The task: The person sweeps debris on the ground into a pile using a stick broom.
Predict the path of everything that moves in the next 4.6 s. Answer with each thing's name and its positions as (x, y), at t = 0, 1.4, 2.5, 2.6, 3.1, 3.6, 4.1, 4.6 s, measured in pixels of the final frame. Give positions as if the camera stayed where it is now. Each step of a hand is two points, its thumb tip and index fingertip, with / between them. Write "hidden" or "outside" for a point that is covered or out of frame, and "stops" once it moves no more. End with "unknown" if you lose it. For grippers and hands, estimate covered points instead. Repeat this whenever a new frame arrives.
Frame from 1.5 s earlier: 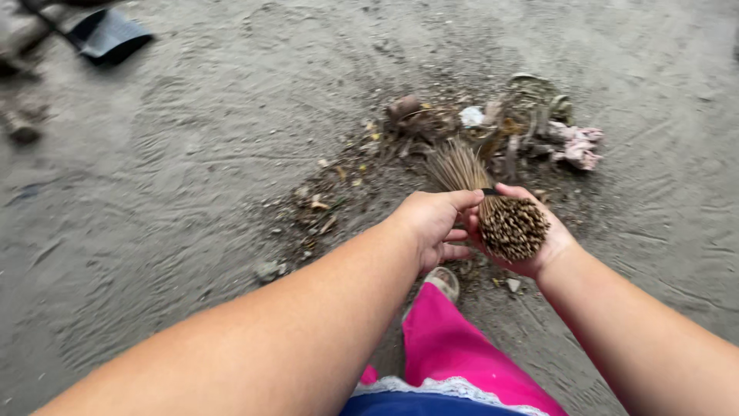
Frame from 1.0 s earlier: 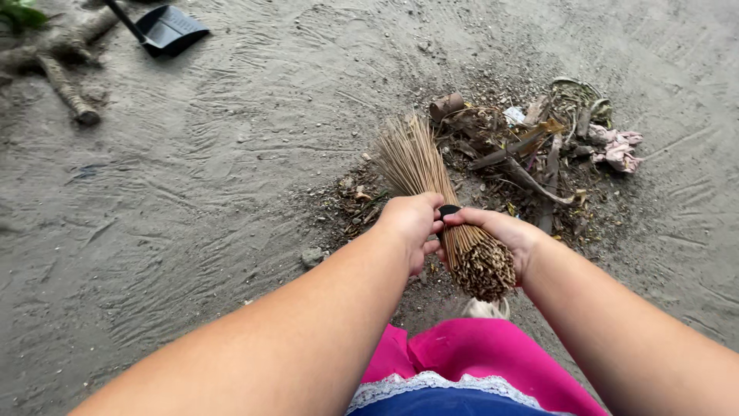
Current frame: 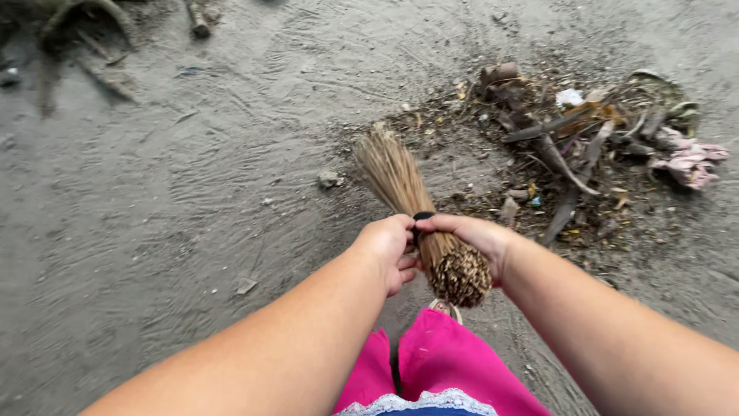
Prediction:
stick broom with black band: (424, 220) (504, 264) (593, 237) (584, 228) (533, 220) (415, 160) (364, 147) (334, 93)
pile of dry leaves, twigs and litter: (560, 144) (552, 152) (576, 143) (584, 134) (560, 139) (500, 97) (443, 85) (417, 49)
left hand: (418, 216)/(428, 231) (414, 243)/(414, 252) (420, 250)/(421, 259) (423, 251)/(423, 260) (409, 242)/(411, 251) (367, 174)/(370, 188) (279, 137)/(281, 157) (296, 116)/(306, 133)
right hand: (423, 225)/(414, 243) (528, 246)/(514, 274) (611, 238)/(600, 253) (593, 240)/(580, 253) (559, 203)/(547, 229) (424, 149)/(409, 166) (378, 133)/(369, 154) (337, 89)/(324, 104)

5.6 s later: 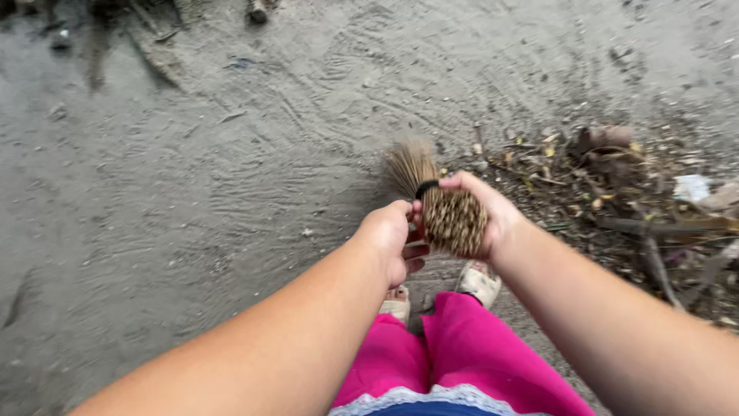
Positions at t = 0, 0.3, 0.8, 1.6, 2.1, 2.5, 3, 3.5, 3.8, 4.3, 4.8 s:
stick broom with black band: (431, 194) (530, 183) (486, 225) (480, 255) (614, 247) (499, 109) (568, 113) (546, 35) (407, 2) (567, 97) (671, 63)
pile of dry leaves, twigs and litter: (641, 214) (636, 243) (656, 245) (651, 265) (732, 230) (706, 139) (663, 113) (685, 51) (614, 22) (610, 155) (664, 121)
rusty tin can: (605, 139) (605, 139) (605, 139) (605, 139) (605, 139) (605, 139) (605, 139) (605, 139) (605, 139) (587, 96) (590, 1)
left hand: (417, 207)/(425, 219) (398, 218)/(403, 228) (409, 217)/(416, 227) (406, 225)/(413, 235) (467, 192)/(469, 202) (462, 116)/(467, 135) (411, 59)/(413, 82) (435, 11)/(440, 38) (401, 8)/(405, 41) (389, 33)/(394, 58) (494, 13)/(494, 42)
right hand: (446, 185)/(425, 197) (584, 166)/(551, 176) (496, 219)/(471, 220) (491, 253)/(472, 259) (639, 233)/(615, 239) (516, 99)/(491, 112) (595, 104)/(568, 117) (557, 11)/(544, 13) outside/(396, 6) (621, 92)/(592, 92) (716, 60)/(688, 41)

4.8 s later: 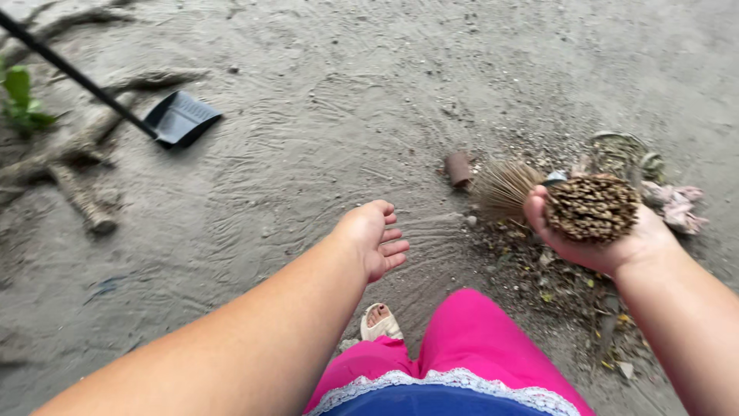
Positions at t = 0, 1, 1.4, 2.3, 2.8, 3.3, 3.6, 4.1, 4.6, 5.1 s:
stick broom with black band: (552, 199) (556, 116) (623, 113) (564, 20) (600, 80) outside outside (651, 21) outside outside
pile of dry leaves, twigs and litter: (583, 248) (660, 115) (695, 117) (676, 19) (591, 100) (623, 11) outside (656, 47) outside (706, 44)
left hand: (388, 207)/(396, 218) (552, 70)/(547, 90) (637, 89)/(635, 103) (546, 25)/(543, 24) outside/(489, 4) outside outside outside outside outside
right hand: (582, 190)/(553, 181) (568, 102)/(550, 113) (628, 107)/(615, 111) outside (637, 70)/(608, 86) outside outside (685, 12)/(653, 23) outside outside

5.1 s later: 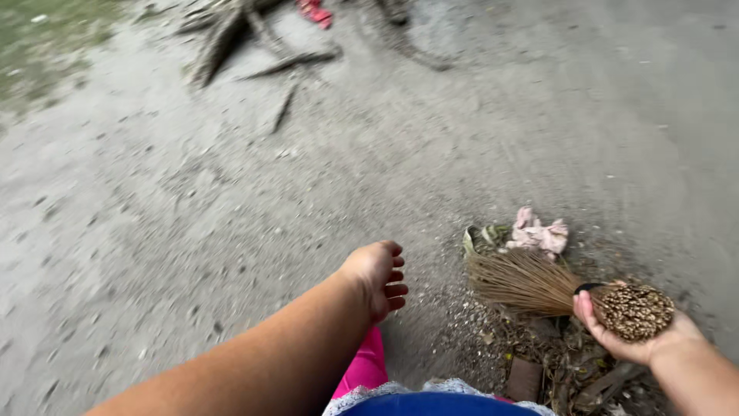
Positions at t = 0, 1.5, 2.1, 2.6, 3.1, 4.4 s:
stick broom with black band: (574, 296) (466, 76) (469, 131) (511, 194) (574, 255) (498, 87)
pile of dry leaves, twigs and litter: (554, 329) (531, 110) (554, 169) (611, 236) (656, 259) (576, 122)
left hand: (402, 245)/(410, 260) (473, 60)/(470, 72) (485, 88)/(482, 112) (545, 179)/(541, 191) (611, 249)/(604, 261) (510, 74)/(496, 87)
right hand: (643, 311)/(593, 302) (477, 62)/(469, 76) (485, 135)/(473, 137) (528, 208)/(511, 194) (600, 269)/(579, 252) (512, 83)/(497, 88)

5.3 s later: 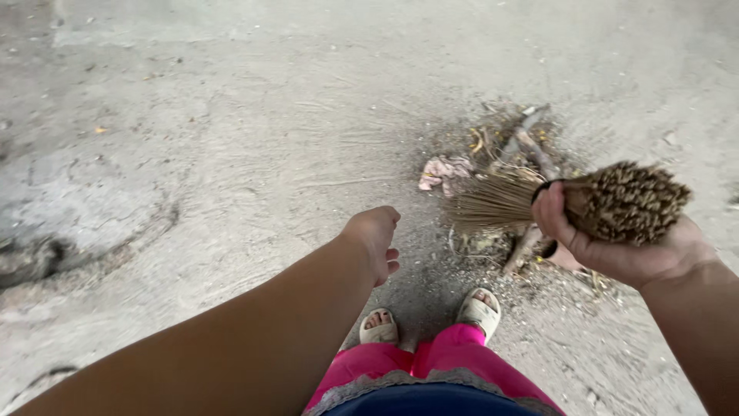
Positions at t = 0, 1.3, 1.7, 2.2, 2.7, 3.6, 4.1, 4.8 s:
stick broom with black band: (552, 202) (622, 294) (509, 227) (287, 199) (249, 93) outside outside outside
pile of dry leaves, twigs and litter: (508, 191) (590, 246) (518, 271) (511, 147) stops
left hand: (394, 218)/(389, 227) (471, 325)/(455, 330) (386, 246)/(386, 252) (269, 201)/(290, 205) (234, 94)/(253, 103) outside outside outside
right hand: (606, 206)/(564, 202) (711, 293)/(643, 300) (558, 225)/(499, 210) (290, 190)/(289, 207) (249, 77)/(249, 90) outside outside outside

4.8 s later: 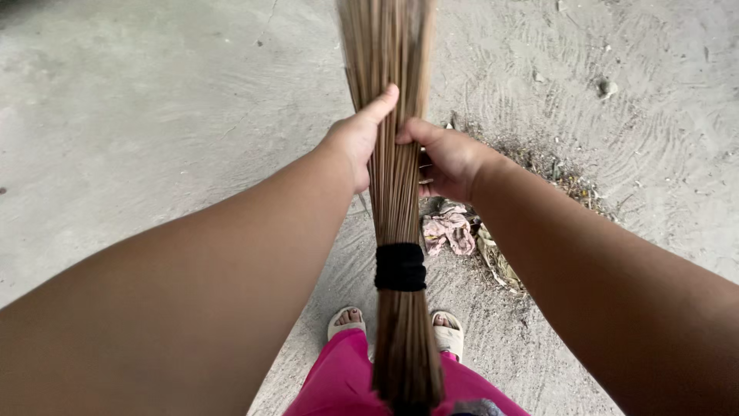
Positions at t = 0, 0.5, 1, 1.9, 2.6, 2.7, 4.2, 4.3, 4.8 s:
stick broom with black band: (395, 191) (420, 160) (450, 184) (363, 179) (356, 230) (358, 230) (375, 102) (344, 105) (443, 133)
left hand: (391, 89)/(398, 120) (412, 117)/(409, 133) (415, 166)/(421, 178) (331, 127)/(296, 162) (381, 223)/(382, 236) (380, 222)/(386, 233) (391, 93)/(381, 122) (361, 102)/(352, 126) (475, 147)/(464, 160)
right hand: (397, 133)/(393, 148) (412, 91)/(421, 127) (480, 111)/(487, 141) (427, 239)/(416, 262) (502, 246)/(503, 254) (516, 243)/(516, 257) (526, 116)/(567, 80) (521, 113)/(563, 78) (560, 122)/(611, 97)

